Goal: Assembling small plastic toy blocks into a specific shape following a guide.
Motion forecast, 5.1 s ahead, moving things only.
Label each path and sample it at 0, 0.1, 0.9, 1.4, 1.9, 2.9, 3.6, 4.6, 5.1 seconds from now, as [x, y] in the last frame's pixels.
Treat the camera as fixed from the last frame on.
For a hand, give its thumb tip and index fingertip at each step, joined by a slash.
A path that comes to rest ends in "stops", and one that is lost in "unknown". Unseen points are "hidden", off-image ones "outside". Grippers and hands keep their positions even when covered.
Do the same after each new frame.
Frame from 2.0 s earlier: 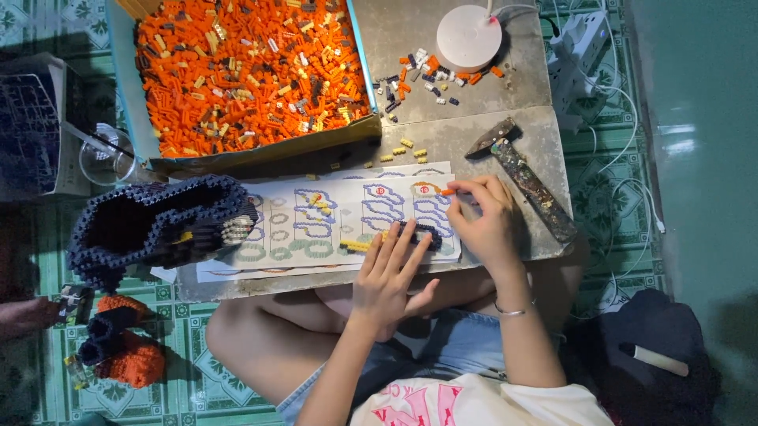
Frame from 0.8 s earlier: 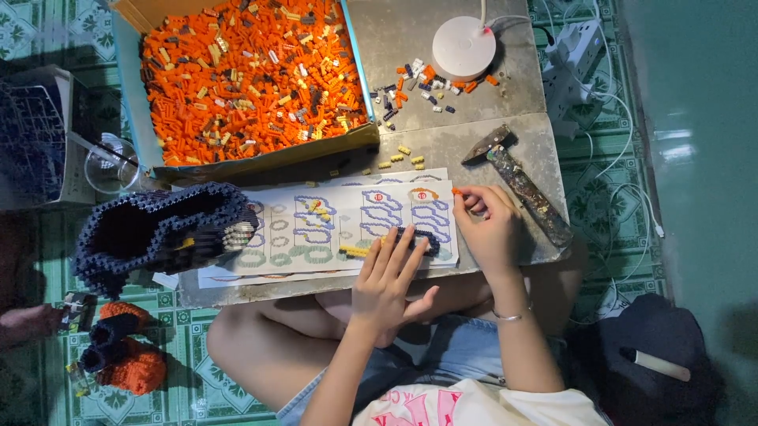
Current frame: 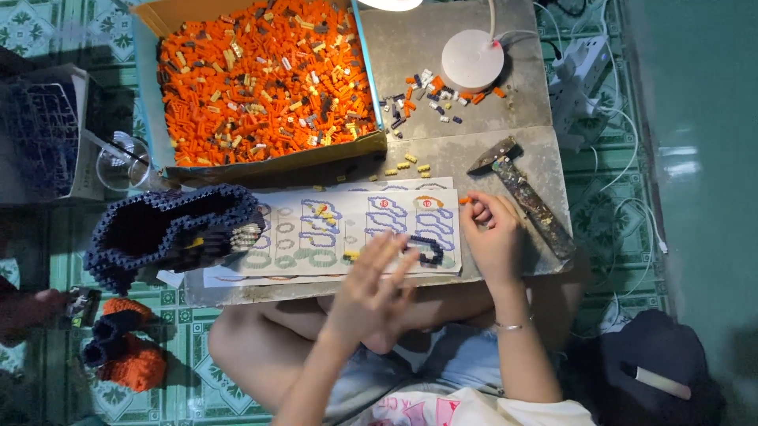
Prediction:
small orange brick: hidden hidden hidden hidden hidden hidden [283, 88] [402, 217] [394, 216]
left hand: [417, 286]/[423, 255] [380, 241]/[381, 212] [326, 178]/[315, 147] [323, 178]/[313, 146] [325, 178]/[314, 145] [321, 178]/[308, 144] [323, 181]/[311, 147] [326, 182]/[316, 150] [327, 182]/[317, 151]
right hand: [467, 209]/[468, 199] [466, 206]/[467, 194] [325, 106]/[313, 107] [319, 100]/[313, 103] [365, 188]/[363, 184] [300, 92]/[293, 86] [273, 91]/[276, 90] [405, 213]/[402, 205] [396, 223]/[391, 214]

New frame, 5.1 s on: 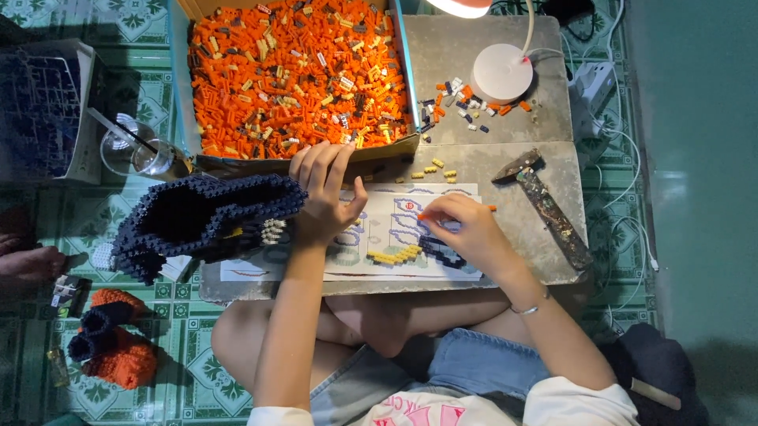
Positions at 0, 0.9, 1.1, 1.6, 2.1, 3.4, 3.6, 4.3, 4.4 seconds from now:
small orange brick: [422, 218] [411, 204] stops
right hand: [427, 224]/[423, 215] [501, 170]/[489, 155] [420, 110]/[412, 121] [354, 96]/[333, 86] [337, 94]/[327, 85] [330, 84]/[332, 83] [336, 65]/[328, 55] [334, 62]/[332, 75] [339, 91]/[332, 90]

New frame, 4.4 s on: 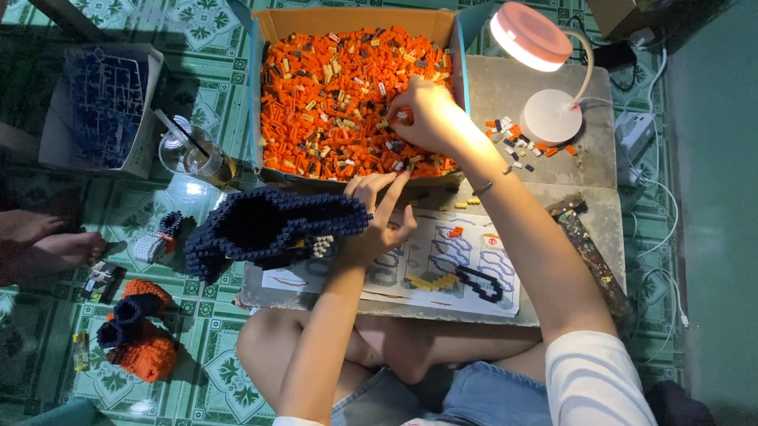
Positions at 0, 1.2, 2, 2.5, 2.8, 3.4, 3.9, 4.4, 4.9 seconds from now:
right hand: [398, 122]/[392, 120] [464, 239]/[459, 231] [394, 142]/[385, 132] [390, 140]/[384, 135] [404, 119]/[397, 108] [408, 126]/[396, 106] [412, 118]/[402, 102] [375, 163]/[362, 137] [394, 123]/[375, 114]

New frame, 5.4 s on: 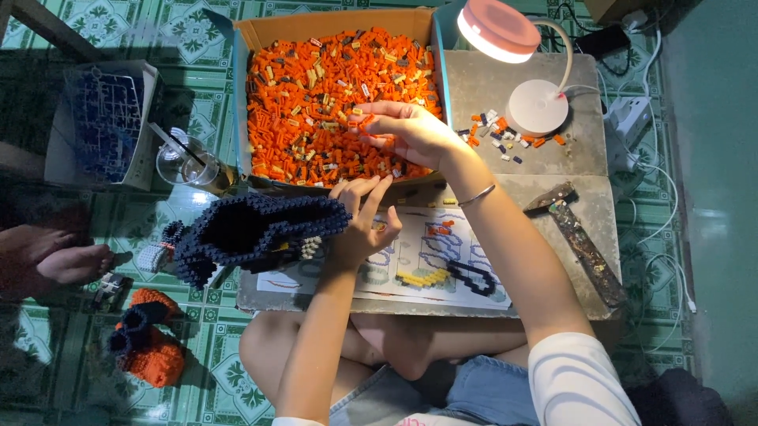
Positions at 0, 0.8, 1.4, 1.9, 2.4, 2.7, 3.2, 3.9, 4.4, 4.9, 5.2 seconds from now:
left hand: [394, 211]/[393, 181] [394, 211]/[394, 181] [394, 212]/[393, 181] [390, 211]/[391, 180] [396, 210]/[394, 180] [392, 211]/[390, 179] [389, 210]/[390, 179] [517, 349]/[519, 323] [439, 267]/[445, 262] [393, 239]/[400, 232] [396, 237]/[398, 230]
right hand: [370, 128]/[357, 108] [368, 121]/[366, 88] [374, 108]/[375, 81] [381, 110]/[376, 86] [447, 231]/[436, 224] [410, 162]/[399, 154] [364, 147]/[346, 139] [356, 157]/[340, 144] [357, 143]/[343, 131] [370, 110]/[365, 98] [398, 99]/[380, 91]

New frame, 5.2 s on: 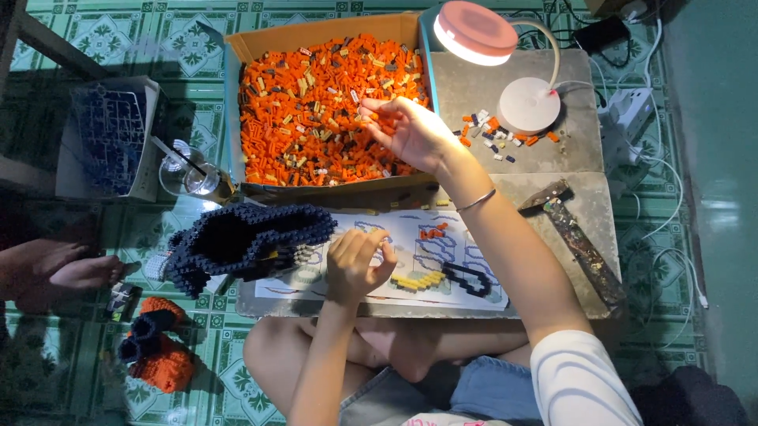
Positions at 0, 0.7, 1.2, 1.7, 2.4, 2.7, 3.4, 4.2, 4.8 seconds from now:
small orange brick: hidden hidden hidden hidden hidden [407, 268] [417, 253] hidden hidden
left hand: [386, 244]/[388, 237] [384, 244]/[386, 240] [385, 243]/[387, 239] [382, 242]/[386, 238] [385, 245]/[385, 242] [393, 243]/[390, 240] [416, 255]/[413, 252] [376, 239]/[379, 235] [414, 247]/[413, 242]
right hand: [383, 108]/[366, 101] [390, 106]/[363, 94] [388, 100]/[364, 89] [370, 114]/[362, 91] [414, 192]/[398, 164] [440, 236]/[415, 213] [522, 193]/[494, 186] [459, 99]/[437, 97] [510, 192]/[505, 188]

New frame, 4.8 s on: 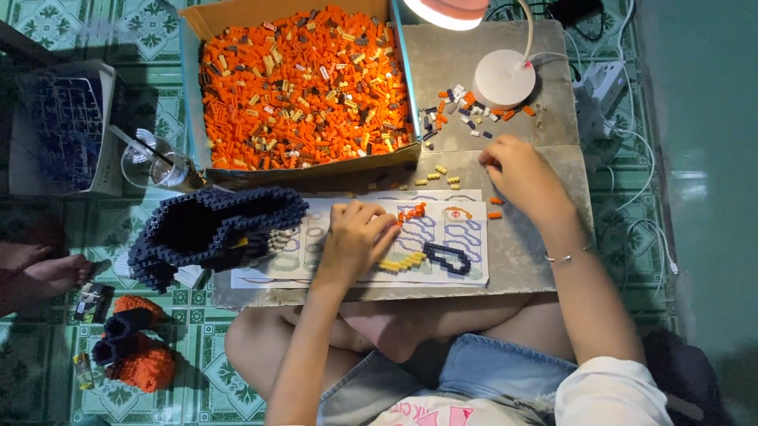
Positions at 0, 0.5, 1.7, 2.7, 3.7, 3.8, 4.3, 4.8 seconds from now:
small orange brick: [486, 162] [421, 212] hidden hidden hidden hidden hidden hidden
small orange brick: hidden hidden [506, 234] [472, 248] [434, 245] stops
left hand: [394, 228]/[392, 223] [387, 221]/[389, 212] [434, 266]/[432, 250] stops
right hand: [488, 168]/[483, 164] [427, 213]/[417, 202] [503, 241]/[502, 231] [473, 256]/[471, 254] [439, 253]/[436, 250] [439, 254]/[436, 251] [437, 256]/[435, 251] [433, 258]/[431, 254]

